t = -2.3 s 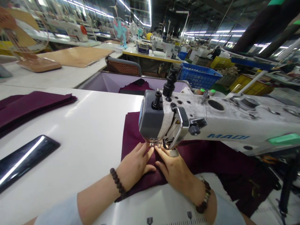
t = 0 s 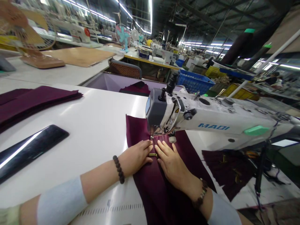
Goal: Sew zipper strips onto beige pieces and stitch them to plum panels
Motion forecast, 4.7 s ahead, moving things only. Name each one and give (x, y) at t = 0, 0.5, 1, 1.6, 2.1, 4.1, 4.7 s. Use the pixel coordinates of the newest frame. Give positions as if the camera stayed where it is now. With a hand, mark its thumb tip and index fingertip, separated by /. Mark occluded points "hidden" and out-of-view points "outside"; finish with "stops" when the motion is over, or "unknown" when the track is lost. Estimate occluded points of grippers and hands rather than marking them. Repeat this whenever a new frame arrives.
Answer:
plum fabric panel with zipper: (165, 176) (163, 175) (163, 173) (163, 182) (165, 184) (162, 199) (160, 188)
left hand: (151, 161)/(153, 148) (149, 164)/(155, 151) (149, 161)/(154, 149) (148, 182)/(152, 174) (149, 219)/(174, 214) (145, 179)/(139, 175) (152, 208)/(156, 174)
right hand: (161, 159)/(154, 147) (161, 160)/(153, 148) (161, 157)/(152, 145) (163, 156)/(153, 156) (178, 205)/(167, 191) outside (159, 170)/(154, 153)

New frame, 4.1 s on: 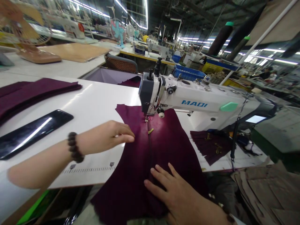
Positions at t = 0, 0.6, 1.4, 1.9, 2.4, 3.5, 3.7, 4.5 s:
plum fabric panel with zipper: (152, 159) (152, 155) (152, 150) (150, 148) (147, 144) (149, 142) (148, 138) (148, 131)
left hand: (136, 136)/(133, 139) (145, 170)/(149, 146) (143, 169)/(149, 148) (144, 160)/(148, 141) (144, 148)/(147, 133) (141, 157)/(148, 143) (142, 150)/(148, 138) (146, 145)/(148, 134)
right hand: (156, 215)/(144, 183) (151, 142)/(147, 130) (152, 142)/(147, 133) (149, 134)/(148, 125) (149, 125)/(147, 119) (154, 138)/(148, 131) (154, 134)/(148, 128) (153, 132)/(148, 126)

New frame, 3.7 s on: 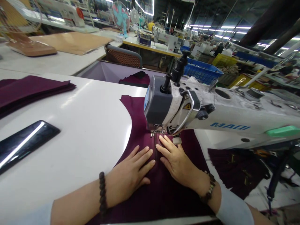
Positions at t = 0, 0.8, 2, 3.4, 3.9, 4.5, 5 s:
plum fabric panel with zipper: (156, 161) (155, 150) (156, 137) (163, 160) (163, 160) (162, 156) (162, 157)
left hand: (148, 178)/(156, 162) (153, 174)/(156, 155) (151, 151)/(155, 139) (155, 159)/(152, 139) (155, 159)/(152, 138) (156, 154)/(152, 135) (155, 152)/(152, 134)
right hand: (164, 156)/(156, 146) (162, 153)/(155, 143) (160, 139)/(154, 138) (158, 148)/(155, 136) (158, 149)/(154, 139) (157, 145)/(155, 137) (156, 145)/(154, 136)

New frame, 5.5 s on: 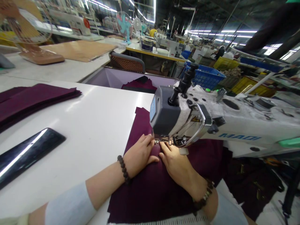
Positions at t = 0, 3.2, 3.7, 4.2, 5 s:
beige fabric piece: hidden outside outside outside (182, 183)
right hand: (160, 153)/(158, 146) outside unknown

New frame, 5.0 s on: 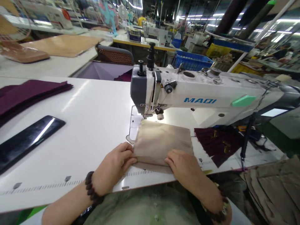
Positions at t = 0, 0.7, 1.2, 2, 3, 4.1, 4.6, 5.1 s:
beige fabric piece: (163, 145) (169, 148) (176, 149) (163, 150) (160, 149) (157, 128) hidden hidden
left hand: (136, 156)/(134, 163) (138, 150)/(143, 150) (144, 144)/(151, 138) (144, 131)/(143, 123) (135, 171)/(134, 178) unknown
right hand: (168, 159)/(170, 164) (168, 161)/(158, 150) (168, 160)/(154, 149) (148, 138)/(145, 124) (145, 204)/(138, 181) (176, 141)/(172, 131) (229, 149)/(215, 140) (239, 138)/(230, 135)

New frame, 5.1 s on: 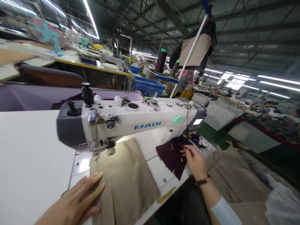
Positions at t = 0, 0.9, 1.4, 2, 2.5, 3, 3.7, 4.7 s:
beige fabric piece: hidden (124, 191) (121, 194) (125, 204) (123, 203) (127, 201) (125, 191) (123, 194)
plum zipper strip: (177, 149) (100, 197) (99, 198) (103, 215) (101, 218) (104, 216) (105, 202) (103, 204)
right hand: (186, 149)/(181, 147) (106, 193)/(104, 195) (102, 178)/(101, 177) (108, 191)/(96, 181) (108, 194)/(96, 183) (108, 195)/(95, 182) (108, 182)/(96, 171) (106, 182)/(98, 169)

